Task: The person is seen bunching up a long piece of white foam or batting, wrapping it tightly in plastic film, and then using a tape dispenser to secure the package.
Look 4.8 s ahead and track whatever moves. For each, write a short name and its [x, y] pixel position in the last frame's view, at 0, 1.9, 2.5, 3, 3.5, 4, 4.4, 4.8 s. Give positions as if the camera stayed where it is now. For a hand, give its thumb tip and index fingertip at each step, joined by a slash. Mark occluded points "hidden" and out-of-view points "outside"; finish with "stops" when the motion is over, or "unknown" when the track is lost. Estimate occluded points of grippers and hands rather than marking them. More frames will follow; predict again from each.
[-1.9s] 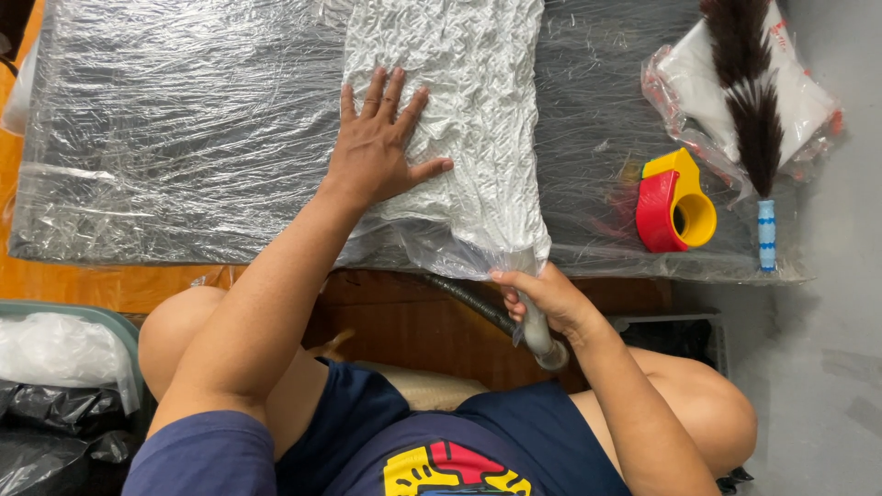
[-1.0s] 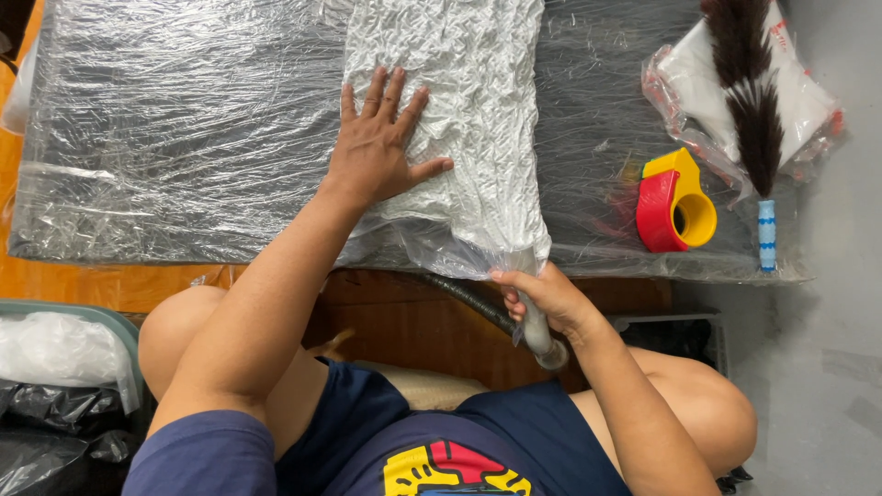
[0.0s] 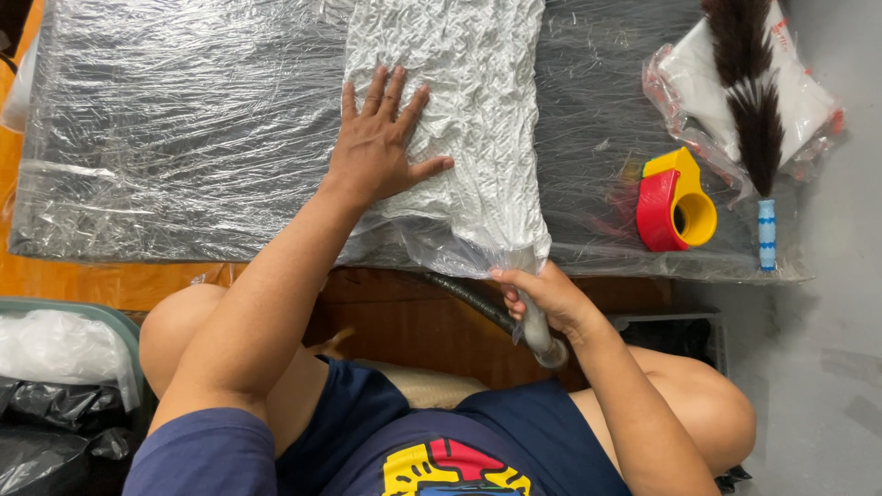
white batting in clear plastic bag: [445, 117] [479, 95] [452, 86] [448, 126] [466, 129] [438, 126] [440, 138] [426, 129]
black vacuum hose with grey nozzle: [536, 331] [547, 324] [553, 325] [548, 336] [537, 354] [531, 349] [514, 350] [508, 354]
right hand: [499, 276]/[502, 281] [502, 274]/[523, 297] [512, 279]/[518, 287] [511, 282]/[512, 286] [501, 286]/[503, 292] [484, 279]/[496, 283] [471, 265]/[485, 277] [469, 256]/[480, 278]

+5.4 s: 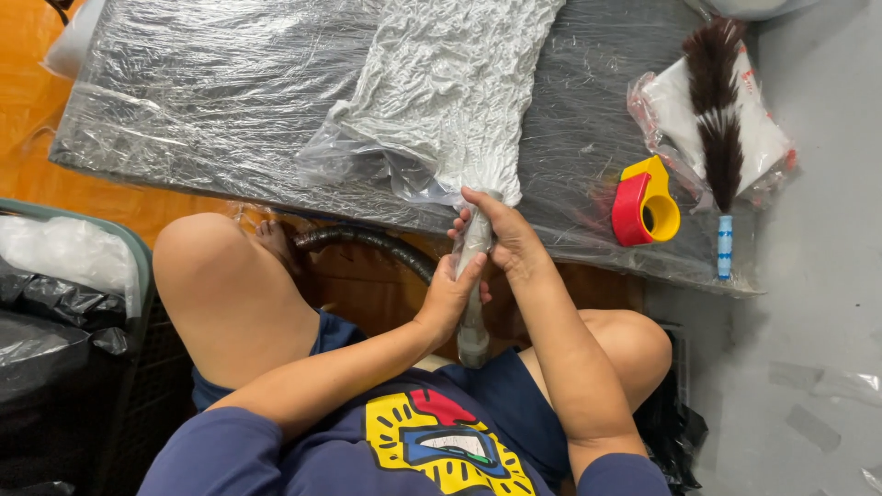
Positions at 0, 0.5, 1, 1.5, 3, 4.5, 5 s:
white batting in clear plastic bag: [448, 76] [453, 70] [457, 77] [462, 84] [476, 67] [466, 49] [456, 57]
black vacuum hose with grey nozzle: [471, 303] [488, 304] [439, 305] [414, 317] [467, 282] stops
left hand: [481, 252]/[474, 261] [501, 313]/[490, 303] [441, 288]/[450, 304] [390, 294]/[413, 308] [361, 285]/[381, 286] outside [364, 116]/[329, 112]
right hand: [464, 187]/[468, 209] [499, 161]/[513, 192] [512, 215]/[521, 213] [525, 207]/[531, 216] [539, 193]/[548, 192] [526, 180]/[536, 184] [524, 196]/[541, 194]

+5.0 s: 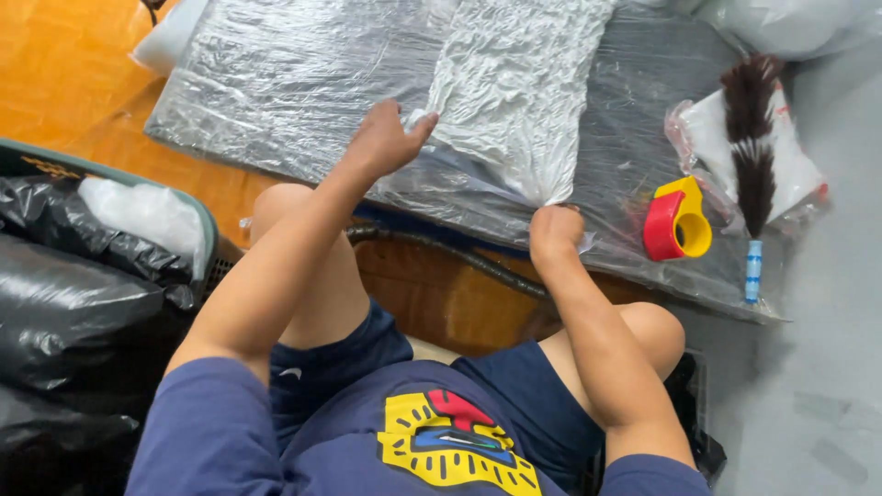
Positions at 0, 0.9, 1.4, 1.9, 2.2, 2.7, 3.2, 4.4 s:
white batting in clear plastic bag: [513, 80] [611, 65] [553, 107] [554, 104] [551, 94] [497, 95] [498, 99] [489, 112]
left hand: [431, 120]/[394, 114] [681, 63]/[648, 40] [553, 161]/[541, 134] [528, 114]/[489, 116] [586, 29]/[561, 21] [537, 170]/[526, 119] [472, 166]/[461, 191] [473, 185]/[472, 188]
right hand: [552, 218]/[567, 218] [507, 204]/[507, 212] [472, 215]/[479, 242] [476, 221]/[491, 249] [507, 200]/[475, 208] [523, 216]/[513, 229] [542, 211]/[525, 221] [508, 225]/[511, 239]

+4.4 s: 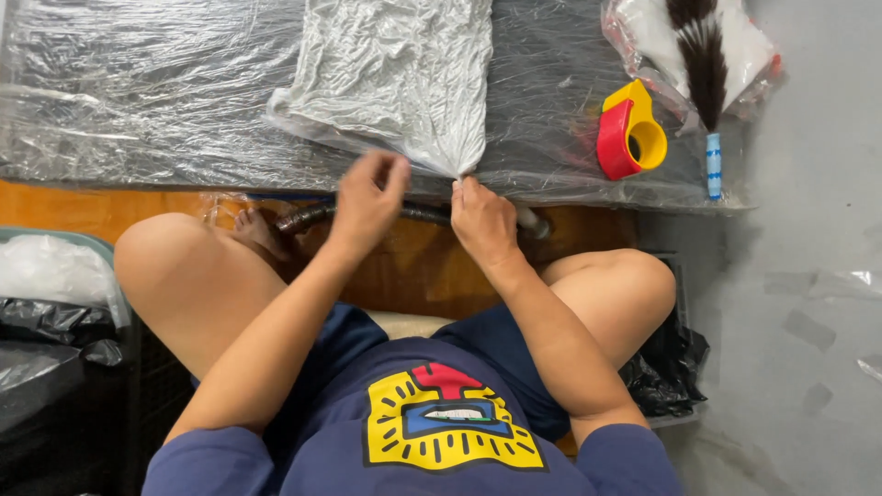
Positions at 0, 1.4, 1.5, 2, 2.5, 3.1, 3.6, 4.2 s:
white batting in clear plastic bag: [397, 58] [418, 65] [422, 63] [445, 75] [442, 68] [452, 73] [457, 83] [455, 77]
strip of clear tape: [846, 282] [846, 282] [846, 282] [846, 282] [846, 282] [853, 310] [848, 301] [848, 301]
left hand: [398, 162]/[399, 163] [453, 184]/[458, 193] [453, 182]/[459, 192] [458, 179]/[460, 187] stops
right hand: [457, 188]/[466, 201] [531, 263]/[531, 241] [619, 274]/[615, 261] [775, 337]/[770, 337] [825, 311]/[827, 317] [850, 324]/[840, 323] outside [834, 312]/[834, 314]

